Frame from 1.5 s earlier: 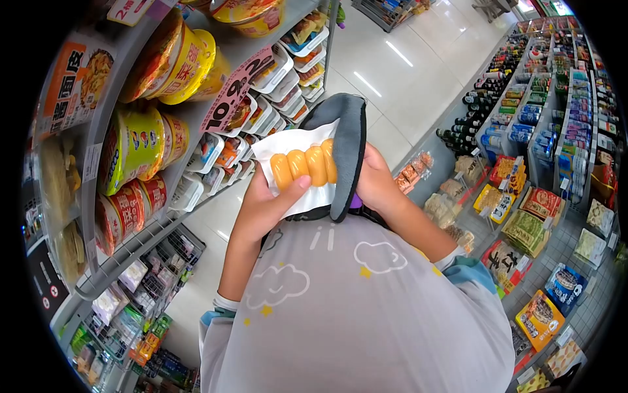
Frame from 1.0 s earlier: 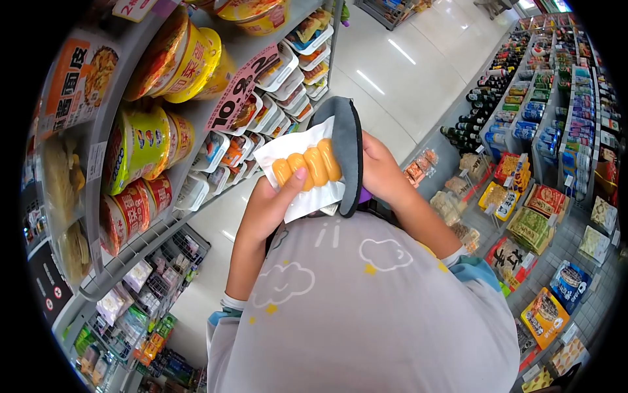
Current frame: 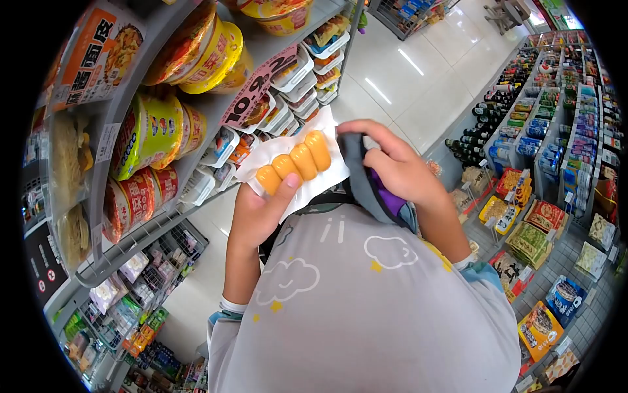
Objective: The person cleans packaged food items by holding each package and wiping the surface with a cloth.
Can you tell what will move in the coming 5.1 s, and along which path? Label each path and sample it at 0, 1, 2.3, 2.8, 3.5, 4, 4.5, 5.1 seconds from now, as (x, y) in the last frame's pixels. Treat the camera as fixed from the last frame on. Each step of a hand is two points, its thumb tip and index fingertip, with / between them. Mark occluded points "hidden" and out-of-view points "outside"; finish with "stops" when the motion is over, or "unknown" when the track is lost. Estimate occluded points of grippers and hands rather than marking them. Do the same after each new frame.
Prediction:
orange and white corn sausage packet: (293, 164) (324, 169) (317, 176) (323, 184) (312, 189) (320, 182) (331, 157) (287, 152)
gray and purple cleaning cloth: (373, 187) (368, 202) (357, 206) (361, 209) (384, 213) (389, 203) (391, 180) (367, 150)
left hand: (293, 177)/(286, 151) (330, 189)/(325, 162) (324, 194)/(317, 174) (331, 202)/(324, 185) (302, 190)/(306, 175) (310, 183)/(313, 168) (331, 162)/(326, 148) (268, 166)/(268, 159)
right hand: (365, 153)/(350, 123) (335, 164)/(335, 150) (327, 168)/(323, 153) (334, 174)/(326, 157) (343, 181)/(335, 166) (349, 174)/(334, 164) (346, 155)/(332, 149) (323, 125)/(309, 140)

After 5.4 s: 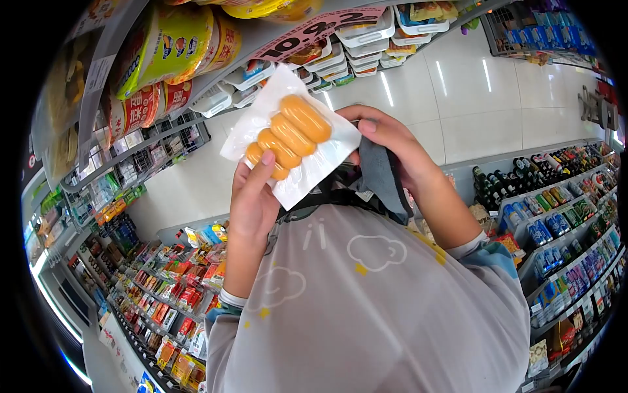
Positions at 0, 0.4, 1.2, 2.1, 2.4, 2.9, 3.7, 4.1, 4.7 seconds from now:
orange and white corn sausage packet: (289, 138) (250, 143) (200, 199) (263, 200) (267, 191) (267, 178) (274, 181) (270, 185) (270, 193)
gray and purple cleaning cloth: (381, 177) (318, 197) (234, 239) (336, 199) (364, 165) (401, 139) (334, 199) (343, 192) (343, 187)
left hand: (265, 153)/(271, 134) (243, 166)/(247, 131) (189, 163)/(222, 155) (238, 169)/(276, 142) (249, 160)/(287, 137) (249, 148)/(291, 130) (257, 142)/(311, 138) (242, 149)/(305, 138) (236, 163)/(279, 140)
right hand: (359, 124)/(336, 119) (287, 152)/(286, 143) (213, 200)/(218, 193) (332, 245)/(375, 237) (390, 192)/(416, 226) (398, 162)/(418, 175) (339, 257)/(341, 225) (311, 201)/(325, 191) (335, 217)/(325, 190)

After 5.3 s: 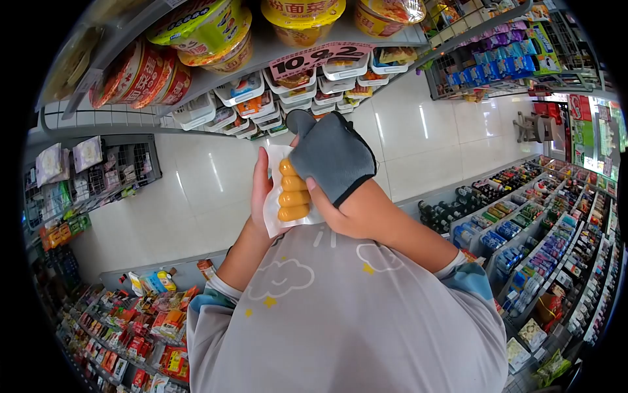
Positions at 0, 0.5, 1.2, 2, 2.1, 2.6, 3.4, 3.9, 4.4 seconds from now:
orange and white corn sausage packet: (291, 190) (294, 196) (300, 203) (302, 198) (302, 194) (292, 182) (267, 162) (274, 167) (285, 177)
gray and purple cleaning cloth: (332, 157) (329, 148) (325, 147) (335, 153) (349, 147) (376, 153) (318, 166) (344, 158) (333, 144)
left hand: (266, 149)/(305, 139) (270, 163)/(306, 154) (278, 158)/(310, 166) (282, 168)/(306, 182) (282, 161)/(317, 161) (266, 145)/(316, 135) (237, 144)/(273, 111) (235, 143)/(283, 114) (252, 151)/(291, 146)
right hand: (316, 186)/(306, 164) (315, 174)/(307, 160) (313, 174)/(305, 160) (324, 158)/(314, 143) (338, 147)/(330, 139) (373, 154)/(360, 142) (314, 220)/(303, 200) (344, 178)/(333, 163) (336, 205)/(324, 181)

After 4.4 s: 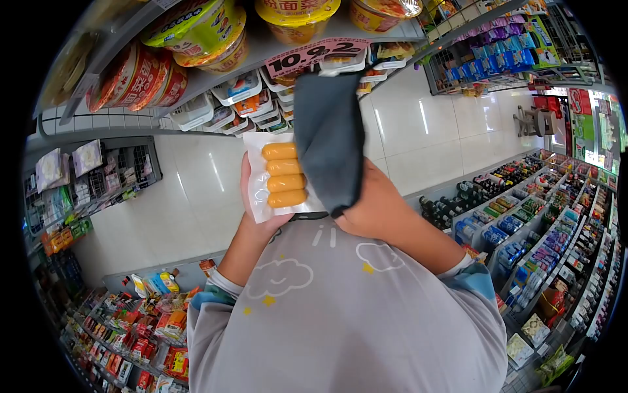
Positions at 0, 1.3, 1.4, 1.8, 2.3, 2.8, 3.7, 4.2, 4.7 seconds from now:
orange and white corn sausage packet: (283, 175) (287, 183) (287, 178) (281, 164) (275, 160) (285, 156) (291, 171) (274, 154) (285, 129)
gray and purple cleaning cloth: (331, 140) (335, 163) (335, 158) (331, 157) (325, 160) (335, 153) (342, 162) (328, 173) (322, 170)
left hand: (249, 150)/(287, 144) (267, 156)/(281, 166) (268, 152)/(282, 161) (260, 141)/(276, 147) (257, 133)/(273, 127) (279, 123)/(272, 143) (270, 147)/(285, 156) (253, 132)/(283, 110) (277, 134)/(303, 121)
right hand: (335, 202)/(322, 178) (328, 200)/(325, 173) (326, 196)/(323, 170) (323, 206)/(320, 186) (326, 222)/(321, 196) (320, 207)/(316, 179) (330, 197)/(324, 176) (329, 240)/(318, 211) (308, 232)/(298, 200)

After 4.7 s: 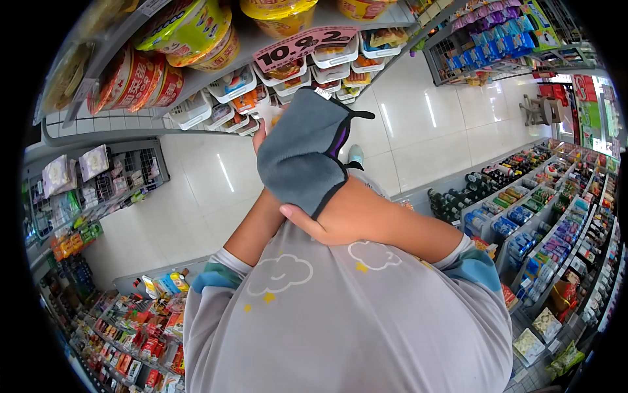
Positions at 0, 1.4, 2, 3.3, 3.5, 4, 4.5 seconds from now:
orange and white corn sausage packet: (270, 116) (259, 154) (299, 118) (309, 133) (297, 144) (281, 142) (274, 141)
gray and purple cleaning cloth: (304, 152) (305, 134) (263, 143) (353, 180) (342, 184) (336, 176) (399, 127)
left hand: (262, 122)/(289, 108) (282, 103)/(328, 94) (262, 106)/(281, 89) (238, 119)/(286, 111) (243, 125)/(290, 113) (253, 135)/(275, 117) (250, 140)/(271, 117)
right hand: (292, 216)/(282, 184) (303, 199)/(291, 167) (281, 193)/(274, 183) (341, 140)/(330, 138) (327, 148)/(315, 146) (355, 206)/(343, 180) (402, 135)/(402, 127)

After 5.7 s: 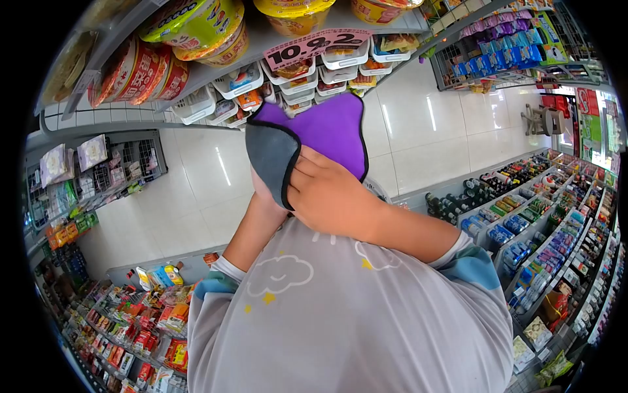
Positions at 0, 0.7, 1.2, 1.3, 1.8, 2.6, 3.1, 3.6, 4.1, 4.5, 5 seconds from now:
orange and white corn sausage packet: hidden (289, 162) (285, 176) (289, 163) (241, 144) (323, 176) (314, 181) (316, 186) (315, 181) (318, 181) (333, 176)
gray and purple cleaning cloth: (309, 138) (317, 124) (304, 122) (309, 122) (292, 157) (380, 216) (379, 216) (376, 209) (383, 211) (382, 214) (389, 216)
left hand: (256, 147)/(281, 135) (242, 129)/(287, 126) (244, 130)/(303, 117) (239, 132)/(306, 121) (236, 130)/(278, 125) (313, 156)/(317, 155) (298, 211)/(316, 177) (301, 194)/(314, 168) (304, 194)/(316, 168) (308, 190)/(319, 169) (318, 176)/(329, 172)
right hand: (299, 204)/(295, 188) (326, 161)/(319, 141) (293, 174)/(296, 132) (306, 154)/(317, 117) (329, 183)/(317, 167) (343, 181)/(334, 191) (340, 173)/(330, 193) (381, 239)/(337, 207) (338, 183)/(327, 190) (339, 187)/(324, 188) (354, 175)/(337, 182)

